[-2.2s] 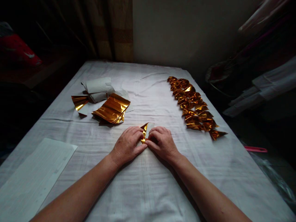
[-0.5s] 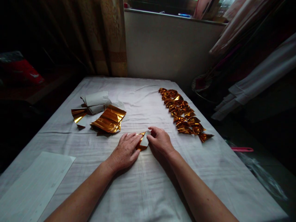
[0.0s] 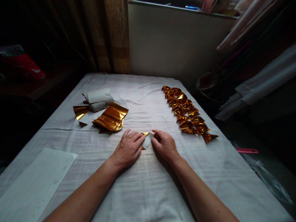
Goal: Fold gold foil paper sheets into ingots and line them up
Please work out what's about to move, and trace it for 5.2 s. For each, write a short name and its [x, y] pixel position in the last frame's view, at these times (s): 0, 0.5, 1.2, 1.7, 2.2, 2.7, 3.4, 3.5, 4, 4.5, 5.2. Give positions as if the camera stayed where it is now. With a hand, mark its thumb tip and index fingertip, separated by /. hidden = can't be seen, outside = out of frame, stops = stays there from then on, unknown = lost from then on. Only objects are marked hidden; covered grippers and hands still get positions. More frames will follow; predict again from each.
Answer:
gold foil paper piece: [146, 141] [145, 141] [145, 140] [143, 134] [145, 132] stops
left hand: [139, 146]/[147, 138] [140, 146]/[147, 139] [140, 147]/[147, 140] [141, 144]/[145, 142] [145, 150]/[148, 144] stops
right hand: [153, 138]/[151, 131] [152, 138]/[147, 136] [153, 136]/[146, 134] [150, 140]/[149, 140] [151, 142]/[149, 143] [150, 139]/[150, 141] [150, 137]/[151, 139] [150, 136]/[150, 139] [151, 137]/[152, 136] [153, 138]/[148, 135] [150, 146]/[147, 140]

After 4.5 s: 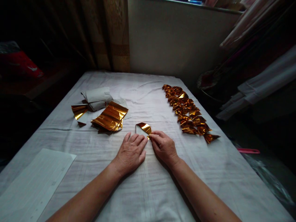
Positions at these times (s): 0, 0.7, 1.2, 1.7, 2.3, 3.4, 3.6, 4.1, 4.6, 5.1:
gold foil paper piece: [143, 131] [143, 132] [141, 133] [139, 134] [140, 135] [141, 132] [140, 133] [140, 136] [140, 134] [139, 133]
left hand: [146, 150]/[149, 140] [145, 150]/[148, 140] [140, 146]/[145, 139] [130, 133]/[134, 131] [134, 134]/[133, 134] [138, 141]/[134, 137] [136, 135]/[134, 137] [133, 139]/[134, 139] [133, 134]/[131, 136] [132, 134]/[131, 134]
right hand: [153, 138]/[148, 136] [150, 147]/[147, 140] [150, 145]/[147, 143] [149, 142]/[146, 141] [146, 141]/[146, 141] [144, 136]/[145, 136] [145, 136]/[144, 136] [147, 139]/[145, 140] [146, 134]/[145, 130] [147, 133]/[146, 133]

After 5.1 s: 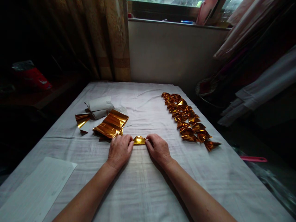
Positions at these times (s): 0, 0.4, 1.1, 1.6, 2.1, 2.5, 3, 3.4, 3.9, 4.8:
left hand: [132, 141]/[132, 142] [130, 141]/[131, 141] [140, 150]/[143, 142] [138, 155]/[137, 141] [139, 152]/[140, 144] [138, 143]/[139, 136] [138, 143]/[140, 139] [138, 143]/[141, 135] [139, 143]/[141, 137] [143, 142]/[144, 141]

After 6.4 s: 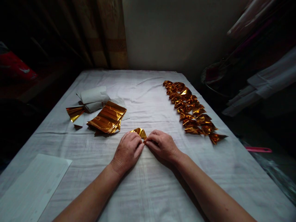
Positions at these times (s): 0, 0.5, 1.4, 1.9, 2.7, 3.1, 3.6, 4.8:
left hand: [143, 143]/[143, 147] [143, 143]/[142, 146] [140, 142]/[141, 144] [136, 143]/[140, 140] [131, 142]/[133, 138] [131, 141]/[132, 140] [131, 137]/[130, 139] [132, 133]/[130, 136]
right hand: [147, 142]/[146, 143] [147, 140]/[148, 144] [146, 141]/[147, 140] [145, 143]/[143, 142] [141, 147]/[144, 143] [141, 147]/[143, 141] [147, 139]/[145, 140] [146, 138]/[142, 130]

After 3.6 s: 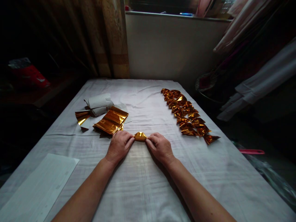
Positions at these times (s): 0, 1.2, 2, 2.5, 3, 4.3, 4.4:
left hand: [134, 138]/[133, 140] [134, 135]/[133, 138] [143, 142]/[147, 135] [134, 147]/[135, 135] [135, 146]/[138, 139] [140, 154]/[144, 144] [140, 156]/[145, 146]
right hand: [148, 140]/[146, 141] [147, 138]/[143, 132] [145, 145]/[147, 133] [145, 145]/[147, 133] [144, 144]/[140, 140] [145, 155]/[143, 141] [148, 152]/[145, 139]

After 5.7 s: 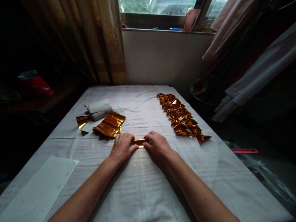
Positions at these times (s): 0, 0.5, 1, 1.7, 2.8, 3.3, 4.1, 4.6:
gold foil paper piece: [139, 143] [141, 130] [140, 130] [139, 128] [140, 130] [140, 130] stops
left hand: [136, 144]/[134, 142] [138, 128]/[138, 132] [136, 130]/[136, 130] [134, 130]/[135, 129] [134, 131]/[136, 128] [135, 130]/[135, 129] [133, 131]/[134, 133] [133, 131]/[134, 135]
right hand: [144, 143]/[144, 140] [146, 131]/[146, 132] [145, 131]/[144, 133] [146, 130]/[143, 127] [147, 130]/[145, 131] [146, 129]/[145, 131] [146, 130]/[144, 134] [145, 131]/[144, 136]

